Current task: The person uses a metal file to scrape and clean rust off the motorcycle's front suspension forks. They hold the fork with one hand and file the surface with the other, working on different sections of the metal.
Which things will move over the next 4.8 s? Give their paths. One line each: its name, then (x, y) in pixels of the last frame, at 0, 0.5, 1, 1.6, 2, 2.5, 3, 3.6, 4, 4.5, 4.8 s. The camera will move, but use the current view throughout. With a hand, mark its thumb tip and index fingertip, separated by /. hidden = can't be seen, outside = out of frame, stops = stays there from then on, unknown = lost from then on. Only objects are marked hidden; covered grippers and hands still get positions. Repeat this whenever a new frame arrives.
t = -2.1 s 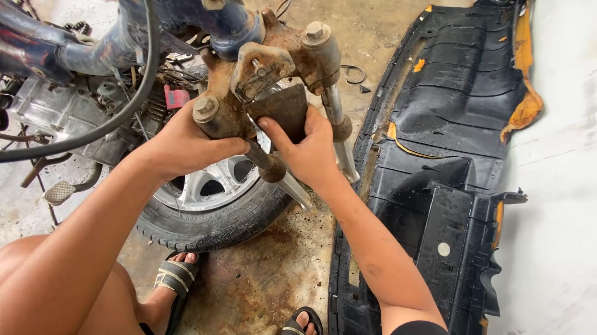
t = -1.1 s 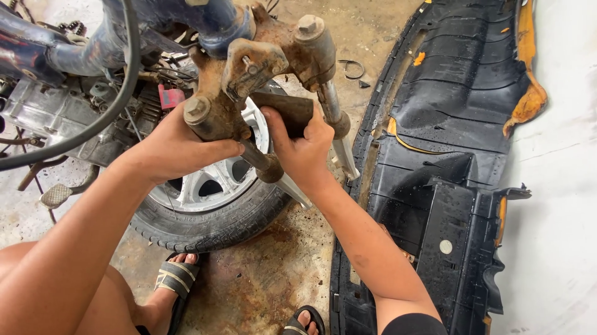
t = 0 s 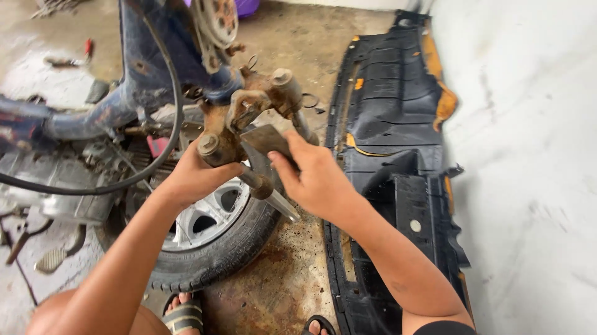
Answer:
metal scraper with green handle: (271, 147) (241, 149) (247, 141) (259, 133) (244, 136) (240, 130) (233, 134) (240, 139) (242, 145) (283, 151) (312, 204)
rusty motorcycle front fork assembly: (249, 116) (254, 108) (253, 113) (252, 111) (252, 112) (257, 104) (256, 108) (253, 114) (256, 114) (249, 113) (248, 117)
left hand: (240, 170)/(240, 143) (254, 162)/(243, 139) (249, 168)/(241, 132) (245, 171)/(241, 132) (241, 175)/(238, 136) (245, 175)/(238, 136) (248, 176)/(242, 142) (247, 174)/(238, 139) (256, 174)/(245, 140) (234, 178)/(225, 130) (221, 171)/(203, 110)
right hand: (269, 158)/(276, 138) (237, 170)/(257, 143) (236, 166)/(254, 138) (242, 159)/(246, 130) (247, 160)/(251, 123) (247, 154)/(244, 115) (243, 156)/(239, 117) (239, 163)/(253, 129) (234, 171)/(254, 142) (266, 174)/(286, 154) (303, 216)/(331, 201)

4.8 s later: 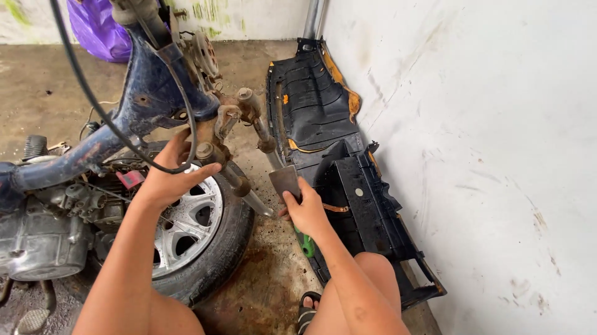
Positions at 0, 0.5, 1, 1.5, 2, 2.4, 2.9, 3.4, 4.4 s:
metal scraper with green handle: (286, 184) (280, 190) (275, 179) (235, 153) (233, 150) (230, 147) (233, 149) (270, 189) (275, 175)
left hand: (219, 168)/(187, 129) (210, 166)/(187, 123) (216, 166)/(195, 129) (215, 163)/(203, 122) (212, 162)/(197, 119) (212, 163)/(197, 120) (213, 169)/(195, 121) (214, 160)/(195, 123) (218, 166)/(197, 126)
right hand: (283, 192)/(298, 180) (282, 201)/(285, 186) (271, 189)/(290, 171) (230, 173)/(253, 152) (235, 170)/(248, 146) (232, 170)/(245, 144) (237, 173)/(242, 146) (274, 204)/(278, 191) (279, 185)/(288, 170)

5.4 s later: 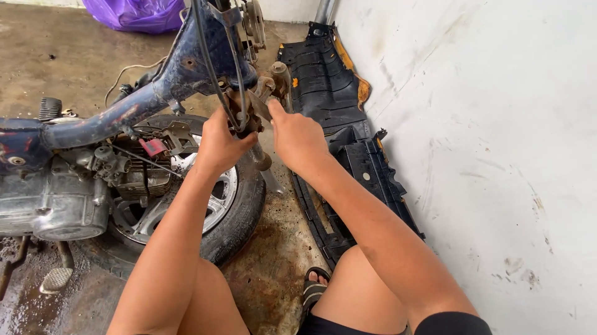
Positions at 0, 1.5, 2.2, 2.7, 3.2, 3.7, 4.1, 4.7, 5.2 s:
metal scraper with green handle: (264, 106) (297, 143) (295, 169) (295, 178) (282, 180) (274, 179) (273, 176) (267, 162) (278, 181)
rusty motorcycle front fork assembly: (261, 95) (263, 99) (261, 96) (259, 97) (259, 103) (253, 119) (251, 122) stops
left hand: (254, 134)/(241, 112) (256, 133)/(225, 94) (251, 143)/(224, 91) (259, 156)/(246, 137) (262, 151)/(255, 143) (259, 149)/(252, 143) (257, 149)/(252, 141) (257, 149)/(250, 146) (258, 149)/(253, 147)
right hand: (276, 122)/(274, 102) (300, 156)/(308, 145) (295, 179)/(304, 166) (294, 185)/(292, 181) (281, 187)/(284, 170) (271, 196)/(272, 176) (270, 193)/(269, 173) (265, 181)/(264, 160) (276, 197)/(278, 174)

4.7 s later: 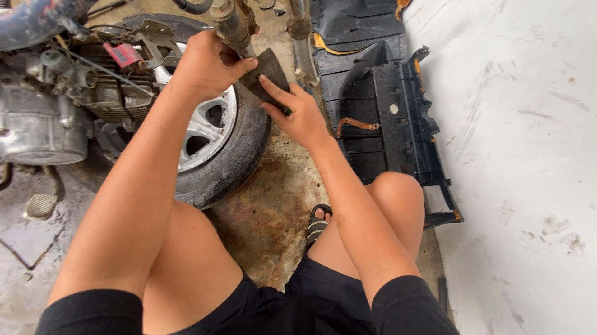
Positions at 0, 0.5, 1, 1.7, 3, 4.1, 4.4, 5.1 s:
metal scraper with green handle: (267, 80) (282, 107) (272, 104) (270, 100) (276, 101) (276, 100) (280, 97) (276, 89)
rusty motorcycle front fork assembly: (243, 19) (241, 21) (239, 26) (239, 32) (237, 20) (242, 6) (243, 6) (239, 12)
right hand: (265, 106)/(262, 77) (278, 127)/(282, 97) (267, 124)/(273, 96) (266, 118)/(272, 89) (278, 112)/(280, 92) (270, 115)/(276, 93) (282, 111)/(282, 87) (278, 105)/(279, 84)

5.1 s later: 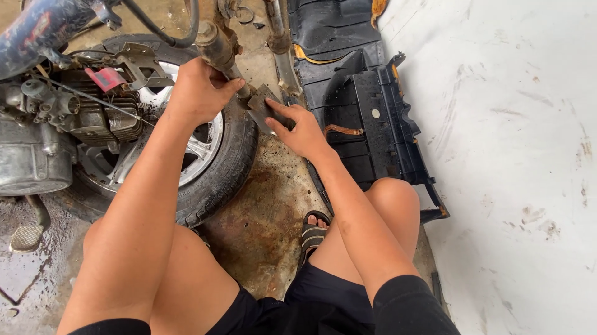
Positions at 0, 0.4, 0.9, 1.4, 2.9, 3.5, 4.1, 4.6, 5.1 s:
right hand: (267, 120)/(266, 99) (267, 123)/(265, 103) (268, 119)/(266, 100) (265, 120)/(266, 101) (263, 123)/(268, 102) (257, 132)/(262, 110) (259, 130)/(268, 109) (263, 123)/(266, 108) (266, 127)/(264, 109)

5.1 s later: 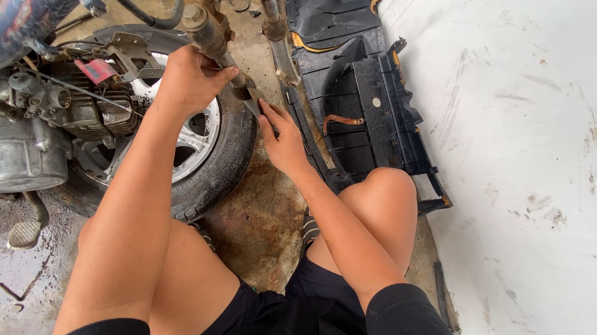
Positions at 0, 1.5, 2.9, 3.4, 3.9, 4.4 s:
metal scraper with green handle: (258, 102) (257, 97) (255, 106) (234, 133) (256, 116) (260, 112)
rusty motorcycle front fork assembly: (213, 26) (212, 24) (209, 26) (212, 23) outside outside
right hand: (262, 119)/(260, 100) (258, 114)/(259, 97) (253, 124)/(256, 106) (238, 144)/(235, 132) (250, 136)/(257, 110) (257, 130)/(263, 107)

